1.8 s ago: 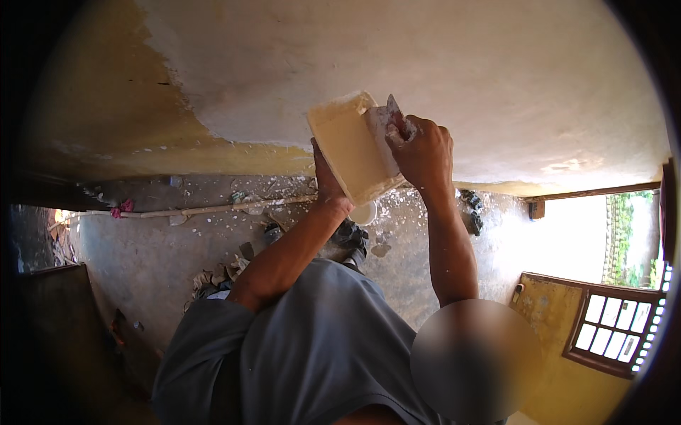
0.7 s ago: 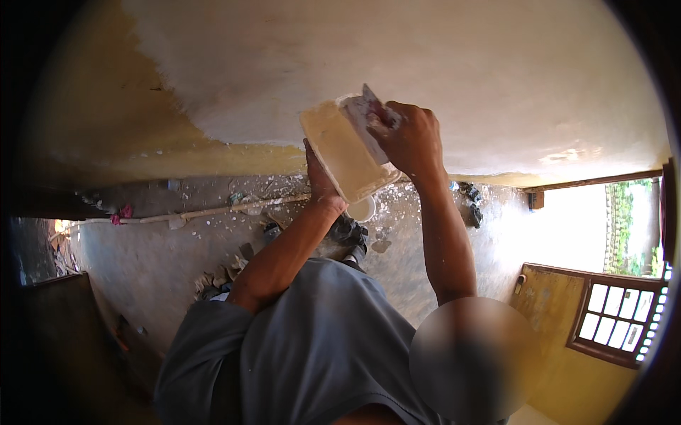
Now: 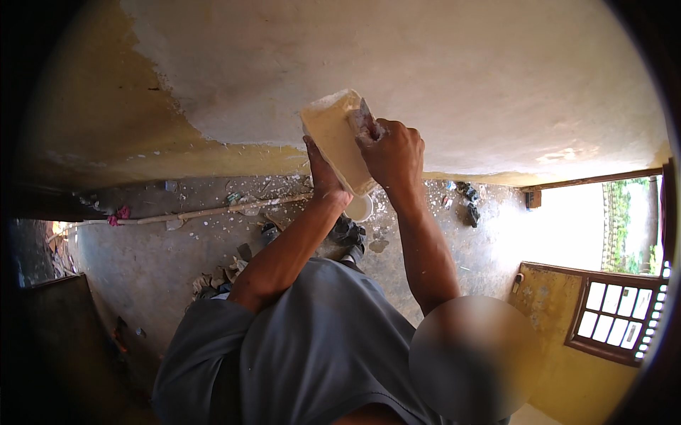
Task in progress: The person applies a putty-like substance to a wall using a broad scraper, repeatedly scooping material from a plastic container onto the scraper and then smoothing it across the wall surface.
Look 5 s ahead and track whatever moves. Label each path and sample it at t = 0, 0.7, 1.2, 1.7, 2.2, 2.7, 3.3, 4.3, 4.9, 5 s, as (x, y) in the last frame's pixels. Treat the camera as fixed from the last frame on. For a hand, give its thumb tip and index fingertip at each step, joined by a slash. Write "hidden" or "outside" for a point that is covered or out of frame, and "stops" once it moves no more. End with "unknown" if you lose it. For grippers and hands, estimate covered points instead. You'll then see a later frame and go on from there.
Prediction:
broad red putty scraper: (361, 126) (363, 115) (335, 147) (353, 125) (333, 148) (335, 128) (341, 137) (340, 136) (365, 130) (359, 133)
right hand: (360, 135)/(373, 130) (363, 121)/(374, 115) (340, 142)/(342, 140) (361, 133)/(368, 118) (338, 152)/(345, 148) (334, 140)/(350, 127) (341, 150)/(353, 129) (336, 144)/(353, 130) (366, 127)/(378, 124) (361, 131)/(372, 129)

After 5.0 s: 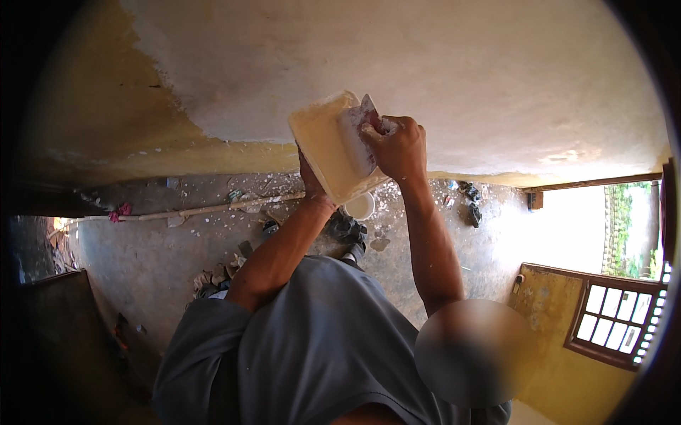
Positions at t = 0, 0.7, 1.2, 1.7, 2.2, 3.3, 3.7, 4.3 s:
broad red putty scraper: (362, 132) (342, 134) (361, 123) (337, 153) (314, 156) (323, 137) (352, 131) (339, 134)
right hand: (364, 129)/(375, 127) (339, 143)/(357, 131) (361, 133)/(371, 126) (340, 159)/(347, 155) (325, 187)/(317, 172) (331, 145)/(343, 136) (353, 129)/(365, 122) (343, 136)/(358, 125)

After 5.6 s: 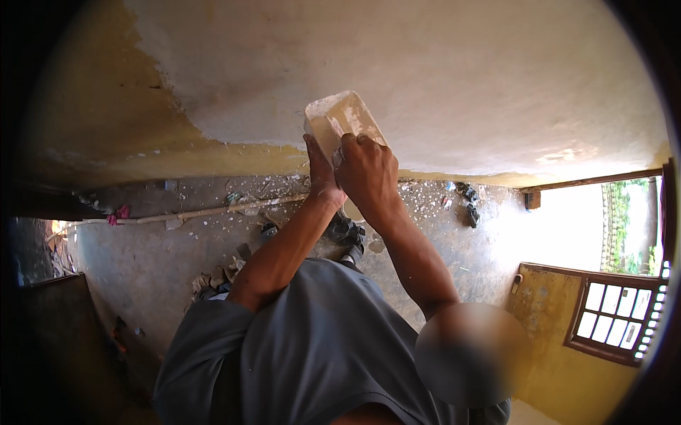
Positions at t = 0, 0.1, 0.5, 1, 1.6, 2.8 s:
rectangular plastic putty container: (345, 135) (342, 135) (341, 146) (343, 147) (341, 144) (443, 174)
broad red putty scraper: (338, 145) (334, 145) (362, 125) (360, 127) (344, 137) (479, 164)
left hand: (302, 138)/(337, 125) (302, 138)/(337, 124) (307, 134)/(337, 121) (308, 133)/(341, 122) (307, 133)/(338, 121) (423, 157)/(441, 146)
right hand: (347, 153)/(350, 148) (344, 152)/(348, 146) (362, 131)/(370, 126) (363, 135)/(371, 125) (349, 147)/(357, 135) (488, 168)/(487, 164)

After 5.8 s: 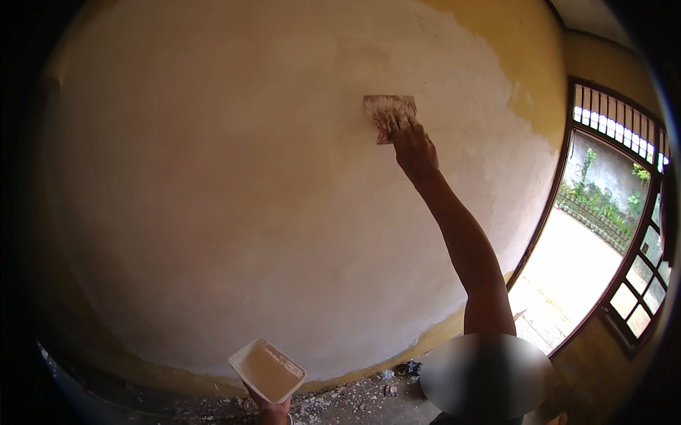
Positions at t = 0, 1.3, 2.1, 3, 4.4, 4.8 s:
rectangular plastic putty container: (267, 371) (304, 328) (274, 331) (263, 349) stops
broad red putty scraper: (389, 116) (311, 307) (432, 148) (379, 78) (295, 36) (304, 56)
left hand: (245, 376)/(255, 360) (276, 322)/(294, 309) (250, 327)/(265, 317) (243, 356)/(250, 341) (245, 359)/(254, 339) (245, 356)/(255, 340)
right hand: (398, 138)/(392, 124) (318, 292)/(316, 293) (437, 153)/(441, 148) (379, 60)/(384, 60) (289, 56)/(289, 50) (323, 66)/(312, 58)

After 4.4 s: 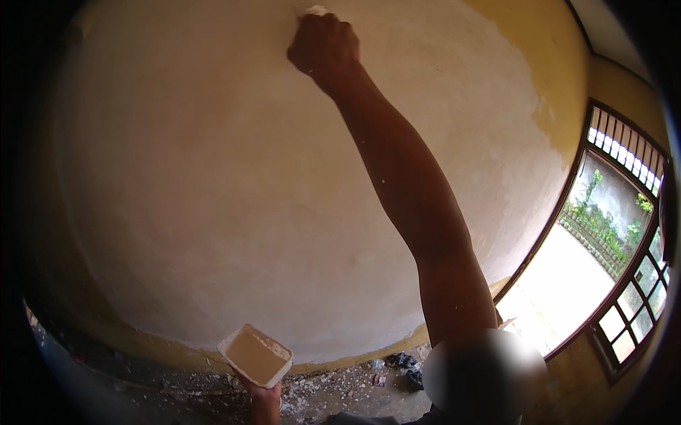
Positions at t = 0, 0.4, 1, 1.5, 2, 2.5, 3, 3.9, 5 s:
rectangular plastic putty container: (255, 356) (255, 356) (258, 351) (261, 349) (258, 347) (270, 347) (275, 347) (259, 344) (255, 347)
broad red putty scraper: (314, 17) (323, 42) (365, 154) (333, 173) (296, 197) (272, 344) (277, 341) (382, 159) (461, 80)
left hand: (233, 364)/(243, 344) (233, 360)/(245, 344) (234, 349)/(247, 338) (239, 345)/(252, 335) (235, 339)/(248, 329) (244, 342)/(266, 329) (248, 340)/(271, 328) (234, 340)/(248, 329) (232, 344)/(244, 330)
right hand: (305, 40)/(306, 33) (345, 57)/(333, 45) (361, 180)/(359, 169) (360, 18)/(360, 7) (312, 206)/(301, 201) (276, 337)/(279, 329) (275, 335)/(273, 330) (404, 155)/(401, 156) (463, 76)/(477, 70)

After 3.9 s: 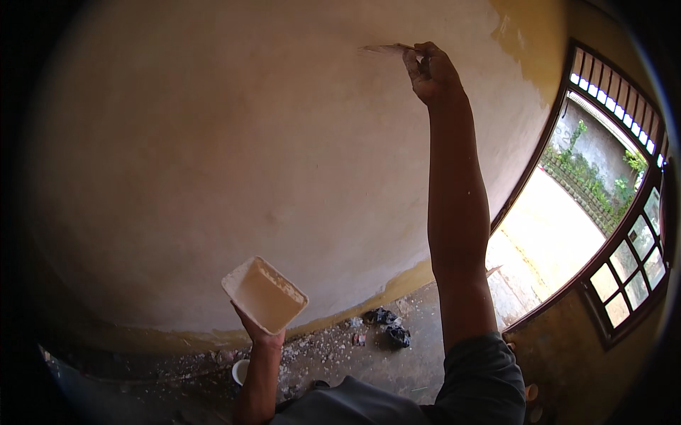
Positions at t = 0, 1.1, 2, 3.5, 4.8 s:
broad red putty scraper: (393, 50) outside outside (443, 39) outside
right hand: (417, 43)/(413, 47) outside outside (440, 50)/(444, 57) (340, 8)/outside

